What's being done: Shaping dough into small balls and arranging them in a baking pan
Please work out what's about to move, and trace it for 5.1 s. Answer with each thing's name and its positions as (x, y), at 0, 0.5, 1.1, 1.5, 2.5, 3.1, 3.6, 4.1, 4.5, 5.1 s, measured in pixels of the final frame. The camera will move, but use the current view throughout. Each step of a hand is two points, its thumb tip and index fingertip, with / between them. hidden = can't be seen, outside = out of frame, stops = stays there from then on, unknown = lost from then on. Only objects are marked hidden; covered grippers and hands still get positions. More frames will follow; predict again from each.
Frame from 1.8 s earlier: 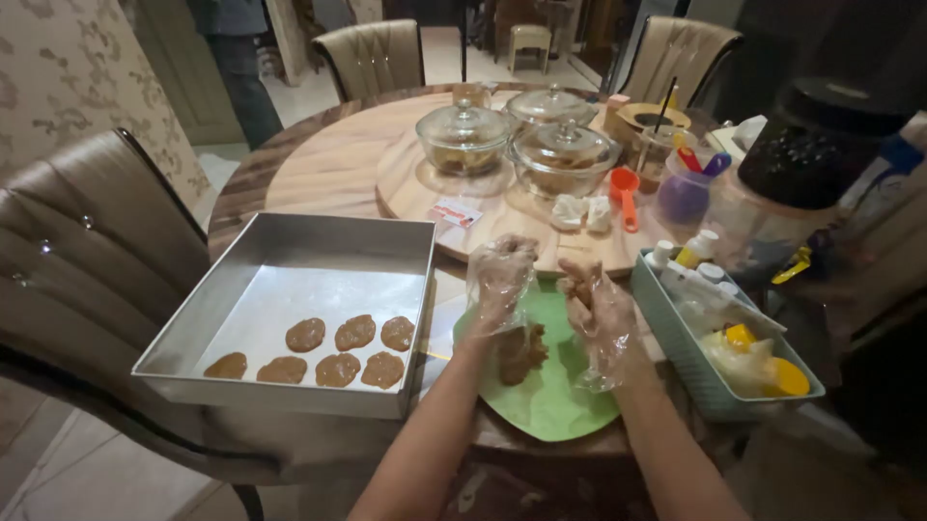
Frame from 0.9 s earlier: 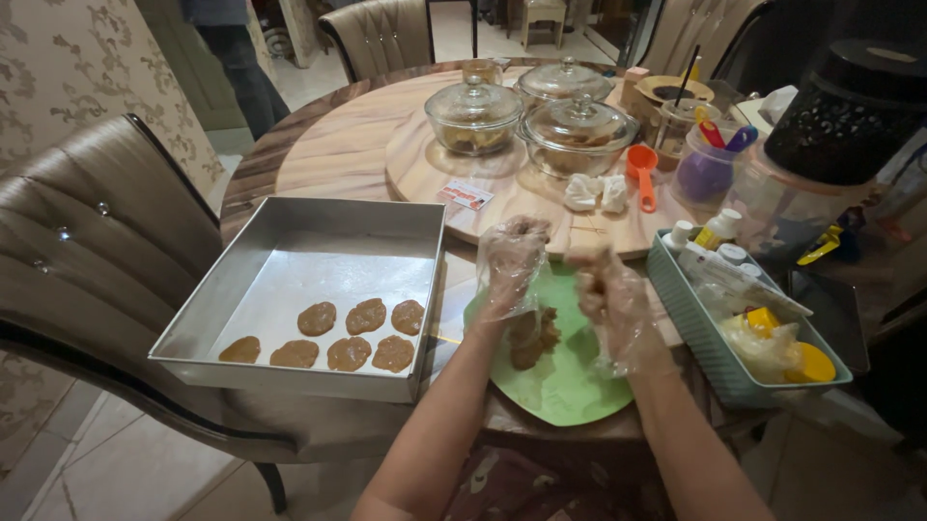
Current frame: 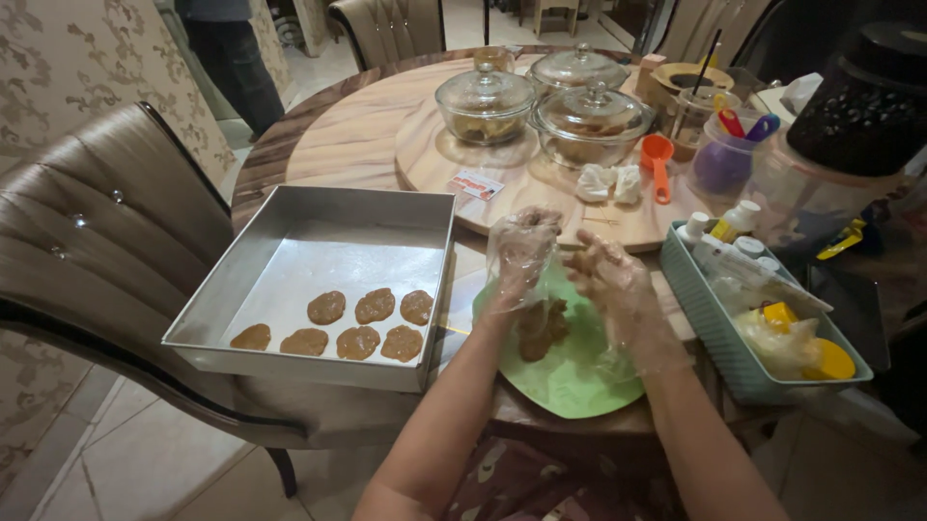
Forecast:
small piece of brown dough: (585, 263) (591, 262) (597, 261) (600, 255) (605, 240) (618, 242) (616, 248) (623, 242) (601, 234) hidden
left hand: (553, 218)/(555, 219) (558, 214)/(558, 216) (557, 216)/(558, 217) (560, 214)/(560, 218) (577, 223)/(569, 215) (593, 237)/(600, 231) (624, 253)/(603, 230) (598, 244)/(594, 244) (627, 230)/(610, 216) (589, 227)/(577, 222)
right hand: (619, 250)/(590, 240) (639, 242)/(641, 280) (606, 243)/(586, 249) (649, 225)/(630, 269) (613, 239)/(615, 222) (607, 235)/(612, 225) (614, 232)/(621, 224) (600, 245)/(608, 232) (604, 237)/(613, 216) (681, 206)/(635, 172)

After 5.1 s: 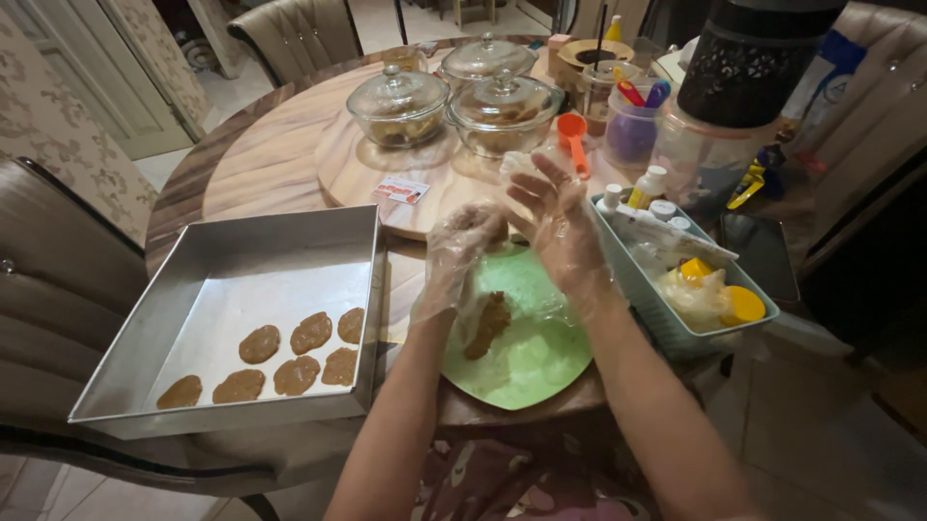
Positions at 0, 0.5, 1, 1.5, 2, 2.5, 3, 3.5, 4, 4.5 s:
small piece of brown dough: hidden hidden hidden hidden hidden (496, 236) (497, 235) (517, 223) (507, 239) (507, 225)
left hand: (509, 216)/(498, 213) (523, 237)/(520, 241) (574, 330)/(552, 300) (571, 299)/(572, 281) (547, 261)/(556, 237) (503, 230)/(476, 192) (461, 212)/(472, 179) (486, 232)/(493, 226) (500, 230)/(500, 226) (518, 229)/(509, 218)
right hand: (582, 185)/(539, 157) (598, 195)/(567, 149) (653, 188)/(628, 147) (613, 174)/(635, 145) (594, 184)/(596, 148) (492, 233)/(493, 221) (494, 226)/(495, 211) (517, 221)/(514, 205) (506, 226)/(503, 214) (504, 224)/(504, 205)

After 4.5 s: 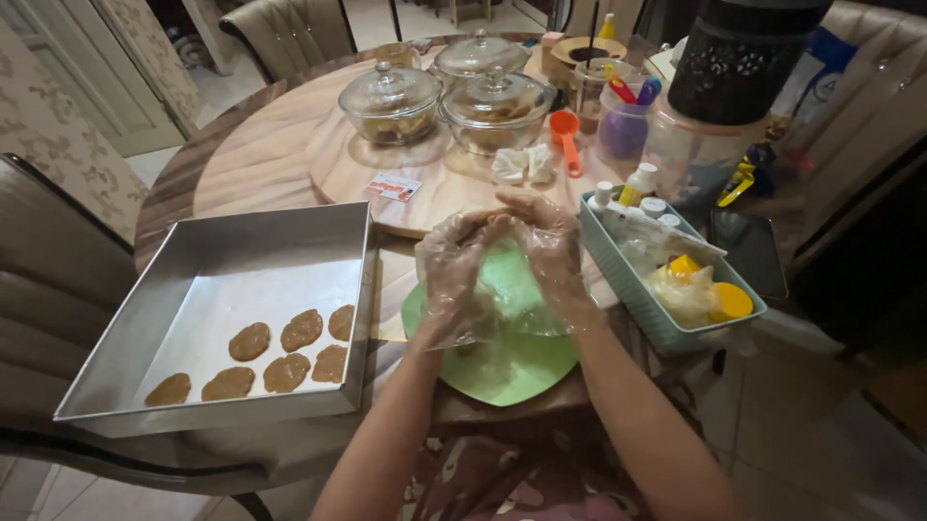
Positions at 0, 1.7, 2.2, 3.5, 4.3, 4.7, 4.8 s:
small piece of brown dough: (498, 219) (452, 252) (446, 270) (488, 242) (487, 237) (510, 222) (503, 229)
left hand: (509, 223)/(500, 212) (397, 221)/(482, 204) (393, 229)/(471, 203) (494, 225)/(491, 235) (482, 207)/(476, 210) (510, 226)/(498, 224) (504, 224)/(499, 234)
right hand: (495, 218)/(495, 198) (458, 284)/(463, 242) (455, 286)/(457, 263) (476, 229)/(476, 221) (470, 235)/(474, 216) (493, 227)/(496, 216) (488, 229)/(488, 224)

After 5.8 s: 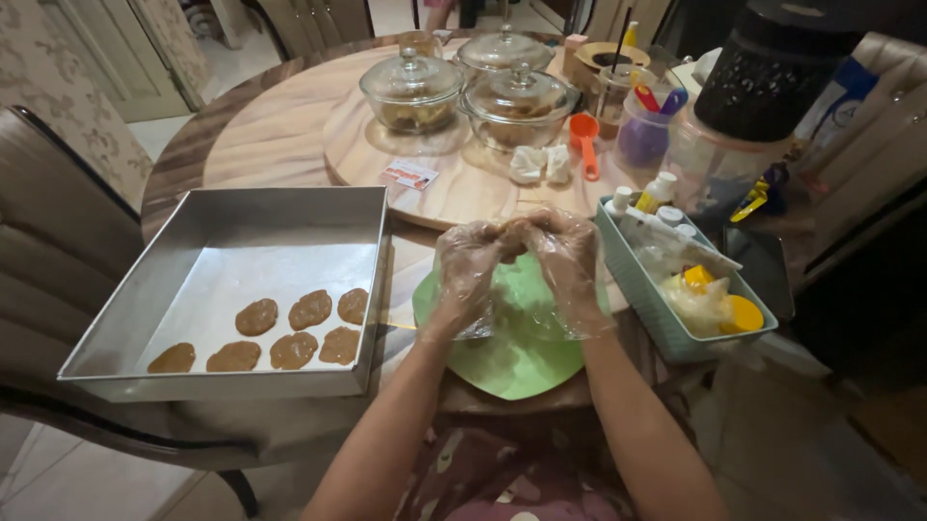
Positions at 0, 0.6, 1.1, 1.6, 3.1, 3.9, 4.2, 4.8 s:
small piece of brown dough: (513, 237) (514, 242) (479, 255) (476, 239) (506, 244) (515, 236) stops
left hand: (532, 221)/(527, 236) (510, 223)/(510, 232) (527, 255)/(509, 214) (407, 218)/(467, 202) (508, 218)/(506, 219) (529, 235)/(523, 228) (531, 226)/(527, 223) (537, 246)/(532, 228)
right hand: (503, 225)/(500, 222) (509, 230)/(509, 223) (497, 248)/(509, 214) (472, 264)/(483, 205) (505, 237)/(512, 221) (508, 225)/(512, 215) (511, 227)/(511, 221) (523, 224)/(519, 218)

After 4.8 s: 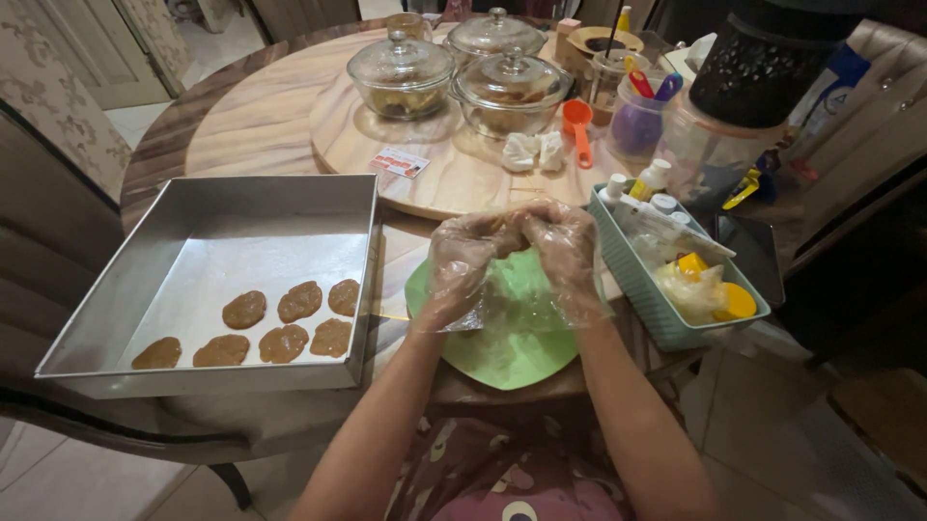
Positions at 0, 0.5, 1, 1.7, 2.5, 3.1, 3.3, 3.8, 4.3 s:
small piece of brown dough: (511, 229) (509, 232) (507, 240) (518, 224) (514, 239) (512, 223) (515, 222) (514, 227) (528, 197)
left hand: (527, 235)/(522, 218) (522, 236)/(501, 204) (506, 221)/(492, 200) (524, 234)/(494, 195) (522, 226)/(501, 201) (527, 238)/(493, 191) (524, 237)/(495, 196) (518, 232)/(480, 185) (502, 216)/(479, 202)
right hand: (513, 213)/(509, 207) (515, 215)/(517, 207) (517, 224)/(515, 220) (527, 208)/(524, 208) (508, 222)/(507, 213) (524, 219)/(526, 200) (509, 220)/(511, 201) (516, 221)/(520, 209) (533, 182)/(536, 179)

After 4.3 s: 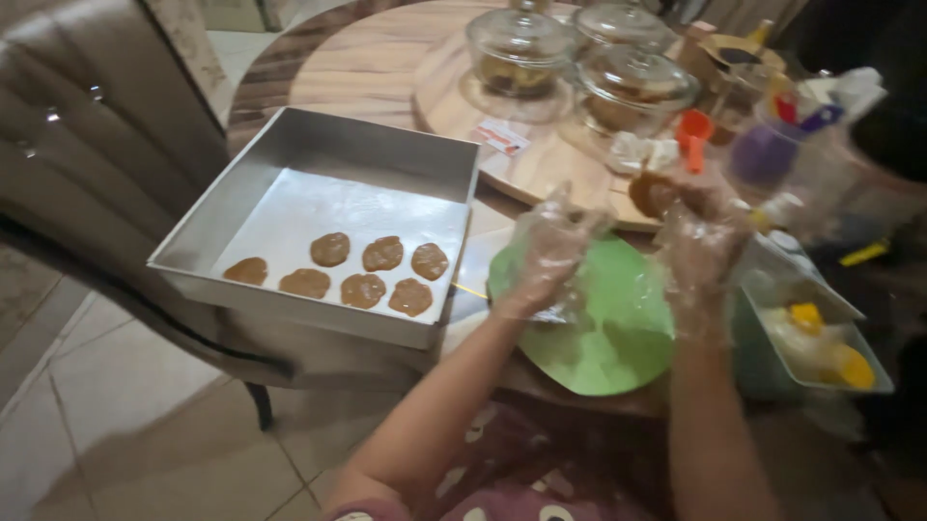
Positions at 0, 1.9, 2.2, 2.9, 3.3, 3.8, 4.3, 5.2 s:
small piece of brown dough: (650, 194) (402, 247) stops
large lump of brown dough: hidden (545, 297) (545, 297) (558, 295) (558, 303) (563, 296) (563, 306) (563, 306)
small piece of brown dough: hidden hidden hidden hidden hidden (614, 293) (645, 264) (658, 245)
left hand: (606, 210)/(580, 190) (519, 188)/(524, 156) (589, 297)/(586, 247) (588, 328)/(590, 278) (596, 332)/(592, 264) (590, 343)/(594, 264) (598, 273)/(595, 208) (541, 177)/(532, 188)
right hand: (654, 180)/(658, 178) (673, 132)/(612, 118) (589, 321)/(594, 260) (568, 303)/(574, 296) (597, 293)/(597, 285) (612, 302)/(584, 273) (648, 235)/(635, 242) (666, 219)/(650, 222)

